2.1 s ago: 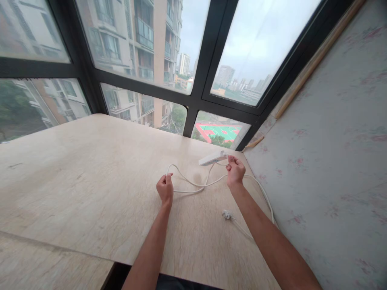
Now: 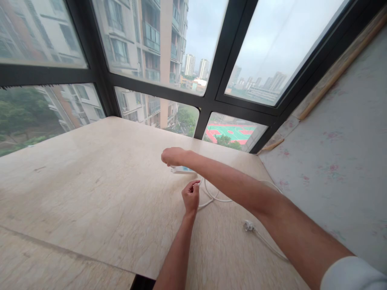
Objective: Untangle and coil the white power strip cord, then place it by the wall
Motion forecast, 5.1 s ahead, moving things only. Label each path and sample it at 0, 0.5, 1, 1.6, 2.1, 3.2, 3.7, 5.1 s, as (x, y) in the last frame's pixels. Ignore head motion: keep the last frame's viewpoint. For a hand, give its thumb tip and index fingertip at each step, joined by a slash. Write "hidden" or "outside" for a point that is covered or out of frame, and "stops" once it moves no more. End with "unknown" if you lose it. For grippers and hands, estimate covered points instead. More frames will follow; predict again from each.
white power strip with cord: (183, 169) (183, 173) (184, 175) (185, 177) (188, 178) (153, 205) (138, 209) (136, 211)
right hand: (170, 162)/(169, 165) (156, 180)/(154, 183) (178, 203)/(173, 202) (261, 242)/(259, 227) (267, 248)/(262, 243) (268, 227)/(271, 241) (270, 219)/(273, 230) (279, 223)/(273, 228)

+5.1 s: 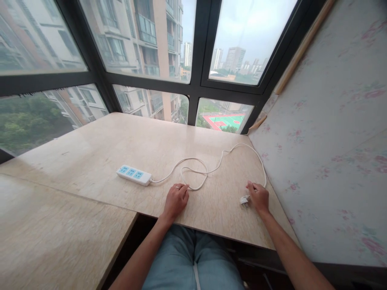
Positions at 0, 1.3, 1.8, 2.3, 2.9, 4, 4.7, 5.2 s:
white power strip with cord: (134, 175) (137, 175) (142, 175) (145, 174) (142, 173) (153, 170) stops
left hand: (187, 191)/(191, 185) (179, 185)/(180, 181) (202, 219)/(192, 206) (196, 192)/(196, 189) (215, 188)/(214, 185) (234, 195)/(238, 192) (237, 190)/(230, 188) (233, 189)/(227, 192)
right hand: (249, 182)/(246, 188) (245, 201)/(237, 196) (220, 203)/(216, 202) (225, 210)/(220, 205) (245, 205)/(251, 203) (233, 201)/(230, 202) (238, 186)/(235, 187) (235, 190)/(230, 188)

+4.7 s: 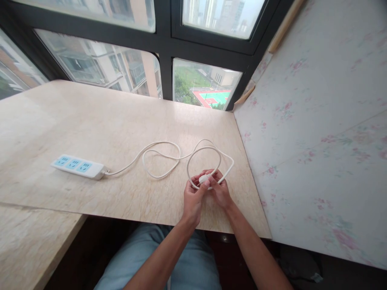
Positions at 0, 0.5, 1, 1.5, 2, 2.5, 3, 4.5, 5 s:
left hand: (207, 182)/(202, 177) (203, 181)/(198, 181) (198, 178)/(197, 178) (186, 174)/(184, 178) (182, 185)/(179, 187) (189, 178)/(189, 182) (187, 171)/(188, 173) (188, 181)/(188, 196) (189, 188)/(183, 194)
right hand: (210, 176)/(207, 175) (206, 180)/(202, 177) (209, 183)/(203, 179) (221, 174)/(208, 174) (211, 176)/(206, 173) (206, 188)/(200, 187) (206, 181)/(204, 185) (207, 182)/(201, 184) (187, 183)/(186, 182)

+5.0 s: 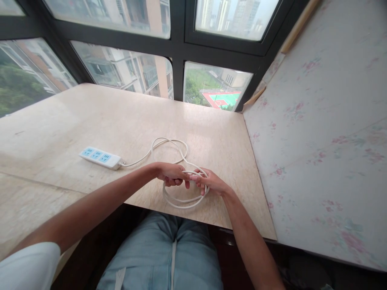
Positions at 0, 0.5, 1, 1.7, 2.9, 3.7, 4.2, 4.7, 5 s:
white power strip with cord: (100, 158) (99, 158) (96, 159) (96, 159) (95, 159) (96, 158) (96, 158) (91, 160) (91, 159)
left hand: (195, 182)/(189, 187) (191, 167)/(191, 173) (171, 176)/(181, 177) (170, 173)/(174, 170) (170, 179)/(173, 173) (193, 186)/(188, 176) (188, 183)/(189, 180) (173, 189)/(176, 188) (169, 192)/(173, 191)
right hand: (193, 177)/(192, 177) (199, 169)/(195, 175) (202, 164)/(197, 170) (194, 174)/(190, 175) (194, 171)/(191, 169) (194, 169)/(193, 169) (197, 171)/(195, 168) (197, 171)/(189, 172) (199, 167)/(194, 169)

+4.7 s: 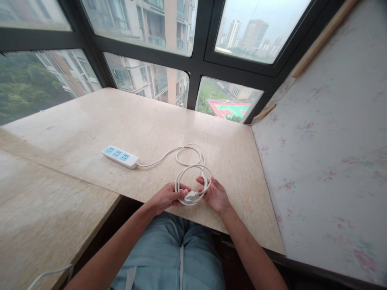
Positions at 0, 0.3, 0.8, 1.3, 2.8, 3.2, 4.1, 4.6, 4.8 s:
left hand: (189, 192)/(190, 191) (186, 193)/(187, 194) (177, 192)/(178, 190) (175, 189)/(177, 188) (171, 207)/(176, 206) (177, 206)/(182, 204) (182, 172)/(187, 173) (182, 174)/(188, 174) (181, 174)/(191, 176)
right hand: (210, 177)/(202, 177) (211, 174)/(206, 175) (209, 176)/(207, 172) (215, 174)/(216, 171) (214, 182)/(208, 180) (213, 184)/(204, 188) (208, 182)/(204, 190) (214, 186)/(205, 193) (214, 186)/(206, 194)

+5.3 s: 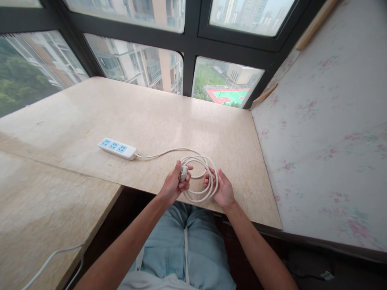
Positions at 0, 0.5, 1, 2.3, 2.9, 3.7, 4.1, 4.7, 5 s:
white power strip with cord: (117, 148) (117, 148) (116, 148) (111, 149) (109, 149) (111, 149) (114, 149) (115, 149) (128, 151)
left hand: (179, 160)/(192, 168) (190, 165)/(195, 182) (192, 169)/(194, 178) (175, 162)/(182, 164) (174, 164)/(176, 160) (158, 158)/(166, 164) (159, 160)/(166, 165) (161, 156)/(161, 157) (170, 159)/(168, 153)
right hand: (217, 170)/(208, 169) (205, 170)/(195, 176) (196, 174)/(199, 179) (204, 148)/(202, 155) (206, 164)/(197, 170) (185, 169)/(188, 168) (175, 174)/(180, 162) (177, 169)/(179, 168) (187, 162)/(194, 165)

